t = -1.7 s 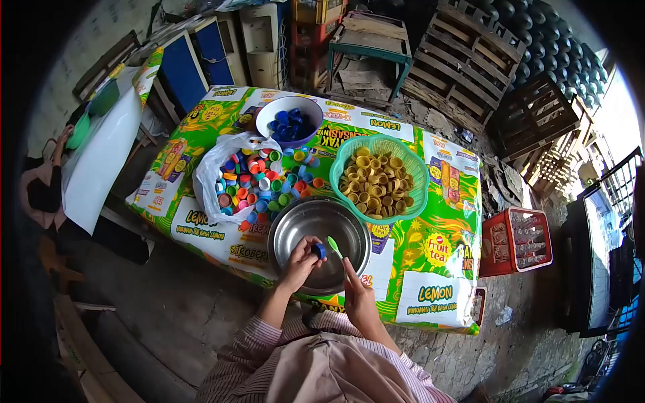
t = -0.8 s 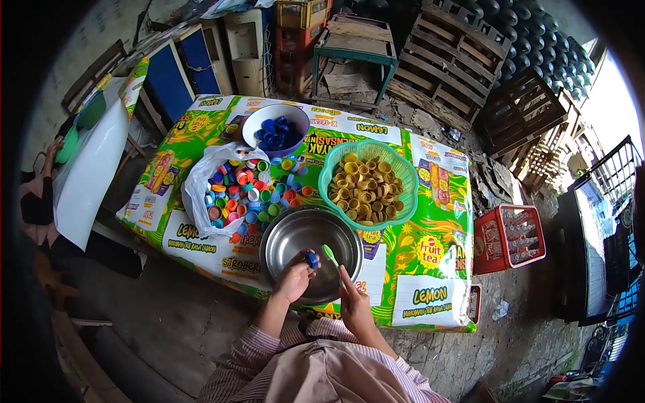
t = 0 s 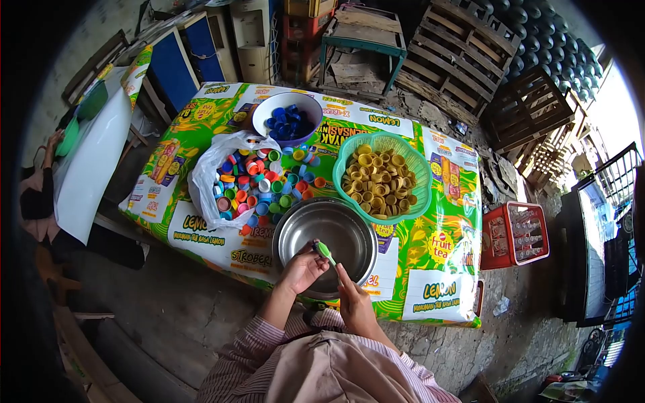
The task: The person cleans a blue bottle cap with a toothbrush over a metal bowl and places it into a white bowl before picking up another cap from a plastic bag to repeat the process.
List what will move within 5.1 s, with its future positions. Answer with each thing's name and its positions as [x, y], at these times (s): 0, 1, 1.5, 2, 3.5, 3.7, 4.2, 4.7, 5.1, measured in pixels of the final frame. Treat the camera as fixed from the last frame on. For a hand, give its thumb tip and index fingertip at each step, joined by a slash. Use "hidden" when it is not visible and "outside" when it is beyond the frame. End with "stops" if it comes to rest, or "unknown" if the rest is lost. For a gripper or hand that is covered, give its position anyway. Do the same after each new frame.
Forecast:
green and white toothbrush: [332, 260] [348, 262] [350, 262] [350, 258] [351, 256] [354, 256] [358, 257] [347, 244] [342, 252]
blue bottle cap: [316, 247] [329, 253] [328, 250] [330, 247] [334, 249] [335, 249] [328, 244] [286, 153] hidden
left hand: [317, 251]/[318, 241] [326, 252]/[326, 242] [329, 255]/[330, 247] [330, 257]/[329, 238] [325, 250]/[336, 245] [328, 249]/[334, 245] [331, 252]/[328, 234] [290, 159]/[285, 147] [248, 173]/[242, 163]
right hand: [340, 289]/[342, 265] [352, 291]/[355, 266] [357, 291]/[361, 266] [353, 288]/[357, 263] [362, 286]/[358, 261] [365, 286]/[360, 261] [367, 287]/[367, 263] [350, 275]/[354, 250] [342, 280]/[348, 257]

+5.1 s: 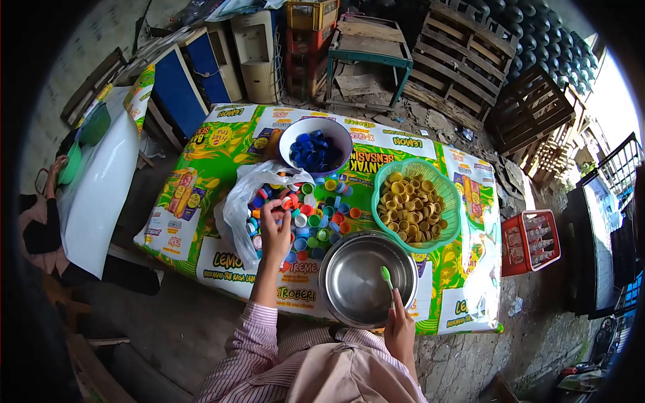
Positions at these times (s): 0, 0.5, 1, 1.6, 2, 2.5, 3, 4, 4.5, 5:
green and white toothbrush: [390, 285] [380, 283] [386, 286] [389, 286] [412, 290] [417, 300] [418, 299] [396, 287] [393, 288] [390, 292]
blue bottle cap: hidden hidden hidden [261, 245] [366, 289] [369, 282] [368, 282] [379, 284] [379, 280] [373, 277]
left hand: [289, 212]/[280, 202] [264, 225]/[261, 216] [275, 208]/[270, 194] [269, 250]/[253, 240] [368, 296]/[370, 272] [368, 289]/[372, 262] [367, 289]/[370, 261] [376, 290]/[375, 284] [372, 284]/[378, 280] [366, 281]/[376, 275]
right hand: [391, 311]/[397, 290] [382, 309]/[387, 287] [389, 312]/[394, 291] [395, 311]/[397, 289] [416, 313]/[420, 294] [423, 325]/[426, 304] [424, 323]/[426, 303] [408, 308]/[407, 286] [406, 311]/[407, 289] [400, 315]/[399, 295]

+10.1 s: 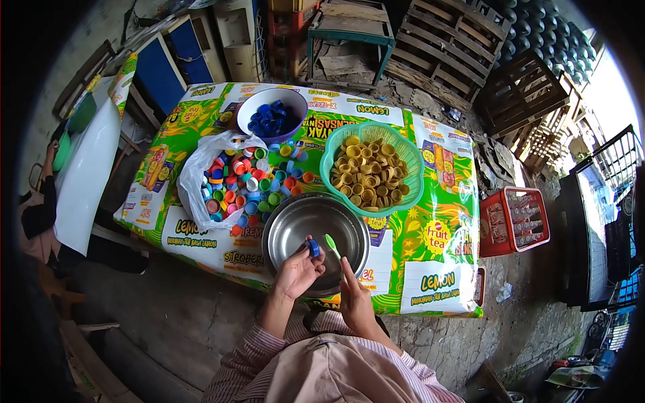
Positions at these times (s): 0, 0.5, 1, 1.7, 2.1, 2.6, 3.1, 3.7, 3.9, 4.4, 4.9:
green and white toothbrush: [337, 254] [335, 257] [333, 255] [331, 254] [332, 263] [336, 260] [345, 257] [346, 256] [340, 257] [347, 256] [348, 248]
blue bottle cap: [313, 248] [318, 247] [305, 246] [312, 245] [319, 240] [313, 256] [328, 247] [329, 239] [326, 240] [330, 243] [331, 237]
left hand: [306, 249]/[311, 237] [308, 248]/[316, 238] [301, 246]/[314, 238] [303, 242]/[317, 237] [310, 241]/[322, 234] [308, 240]/[321, 257] [317, 244]/[333, 241] [315, 243]/[330, 227] [307, 240]/[327, 228] [316, 232]/[337, 243] [314, 233]/[331, 235]
right hand: [341, 286]/[345, 259] [340, 288]/[343, 260] [343, 285]/[342, 259] [347, 282]/[341, 257] [337, 287]/[336, 260] [365, 285]/[346, 262] [354, 288]/[356, 261] [353, 289]/[354, 259] [353, 289]/[352, 260] [384, 275]/[359, 258] [372, 271]/[359, 251]

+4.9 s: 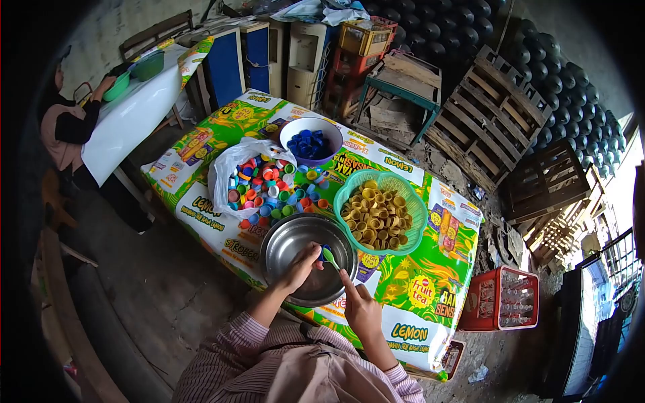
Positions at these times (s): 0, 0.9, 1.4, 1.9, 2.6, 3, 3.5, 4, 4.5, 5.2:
green and white toothbrush: [336, 266] [347, 274] [344, 268] [347, 270] [342, 264] [340, 265] [336, 266] [332, 265] [336, 266] [354, 272]
blue bottle cap: [324, 253] [322, 265] [316, 261] [314, 207] hidden hidden hidden hidden hidden hidden
blue bottle cap: hidden hidden hidden hidden hidden hidden hidden [238, 174] [266, 192] [310, 260]
left hand: [311, 244]/[325, 251] [322, 269]/[321, 264] [317, 270]/[319, 253] [314, 211]/[315, 203] [252, 202]/[251, 201] [230, 188]/[225, 173] [238, 191]/[238, 173] [242, 179]/[235, 167] [269, 202]/[262, 185] [306, 265]/[316, 257]
right hand: [349, 295]/[343, 270] [348, 302]/[354, 279] [344, 295]/[351, 271] [337, 297]/[348, 276] [334, 290]/[345, 271] [334, 293]/[343, 272] [333, 294]/[341, 272] [332, 292]/[337, 270] [333, 294]/[341, 271] [349, 298]/[359, 278]

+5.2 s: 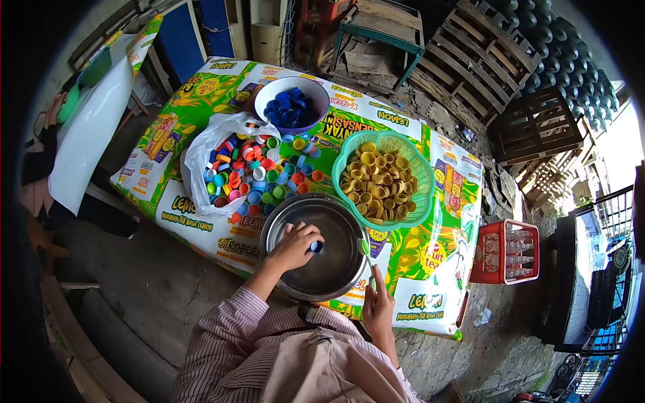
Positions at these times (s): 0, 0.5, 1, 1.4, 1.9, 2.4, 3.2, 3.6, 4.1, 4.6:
green and white toothbrush: [370, 260] [364, 261] [343, 257] [350, 251] [342, 255] [343, 256] [330, 262] [348, 252] [343, 257] [328, 261]
left hand: [312, 252]/[322, 242] [315, 253]/[321, 239] [327, 256]/[327, 236] [316, 252]/[324, 244] [314, 249]/[323, 246] [310, 247]/[319, 244] [309, 245]/[318, 244] [308, 246]/[316, 238] [308, 245]/[318, 234] [306, 239]/[319, 232]
right hand: [368, 288]/[376, 266] [363, 292]/[370, 268] [351, 285]/[352, 260] [356, 279]/[358, 255] [344, 285]/[350, 260] [342, 287]/[347, 264] [338, 289]/[340, 266] [347, 282]/[352, 258] [343, 288]/[350, 261] [337, 290]/[337, 266]

